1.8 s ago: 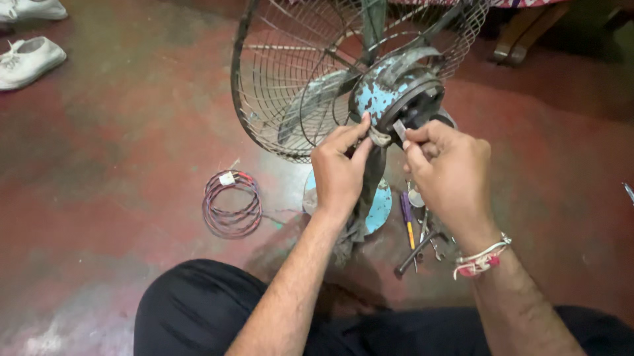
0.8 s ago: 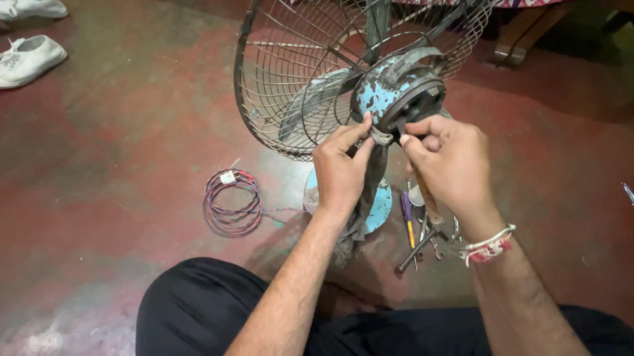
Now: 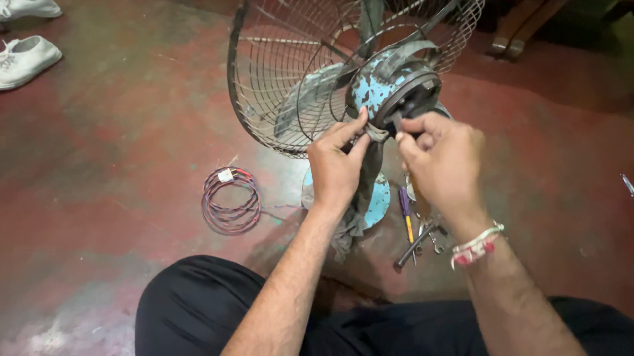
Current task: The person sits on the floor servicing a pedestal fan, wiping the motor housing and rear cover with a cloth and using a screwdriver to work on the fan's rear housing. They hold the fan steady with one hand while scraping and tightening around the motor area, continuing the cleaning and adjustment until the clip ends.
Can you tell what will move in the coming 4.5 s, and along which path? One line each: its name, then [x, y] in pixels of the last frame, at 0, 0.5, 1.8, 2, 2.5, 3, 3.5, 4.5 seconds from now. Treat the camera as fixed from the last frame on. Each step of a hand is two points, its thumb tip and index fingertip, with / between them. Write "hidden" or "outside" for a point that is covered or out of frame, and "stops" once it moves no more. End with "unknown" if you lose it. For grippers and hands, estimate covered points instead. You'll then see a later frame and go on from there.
flat metal tool with amber handle: [407, 166] [408, 166] [406, 167] [405, 166] [399, 166] [396, 173] [399, 172] [402, 171]

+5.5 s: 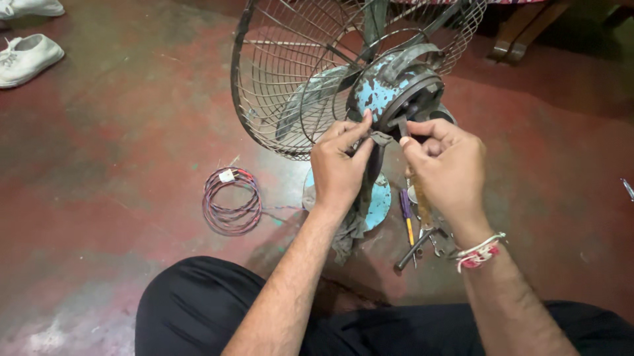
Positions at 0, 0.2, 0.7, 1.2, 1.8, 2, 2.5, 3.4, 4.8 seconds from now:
flat metal tool with amber handle: [413, 173] [412, 179] [404, 175] [401, 179] [412, 160] [409, 161] [414, 159] [402, 186] [401, 183]
left hand: [371, 140]/[370, 112] [368, 140]/[369, 113] [368, 143]/[367, 112] [371, 146]/[370, 116] [359, 124]/[355, 82] [357, 124]/[354, 90] [372, 130]/[373, 106] [372, 139]/[370, 111] [371, 136]/[367, 111]
right hand: [404, 138]/[404, 131] [399, 144]/[398, 138] [396, 139]/[397, 134] [397, 149]/[397, 142] [407, 155]/[412, 134] [404, 156]/[404, 131] [413, 152]/[416, 133] [405, 142]/[410, 124] [405, 147]/[409, 132]

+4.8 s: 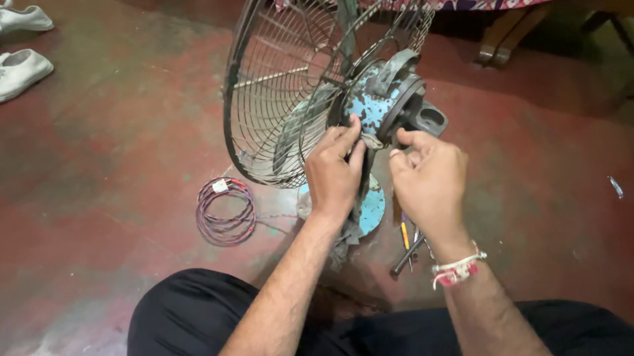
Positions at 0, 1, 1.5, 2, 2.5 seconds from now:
blue metal fan with wire cage: [369, 101] [366, 101] [365, 101] [358, 96] [338, 86]
dirty gray cloth: [364, 188] [362, 189] [360, 189] [358, 166] [353, 120]
flat metal tool with amber handle: [394, 186] [404, 166] [416, 175] [423, 181] [395, 189]
left hand: [362, 141]/[358, 116] [361, 142]/[358, 116] [358, 143]/[354, 116] [352, 128]/[344, 117] [361, 115]/[333, 102]
right hand: [396, 151]/[399, 136] [404, 156]/[403, 138] [409, 151]/[404, 128] [416, 167]/[413, 144] [388, 174]/[384, 148]

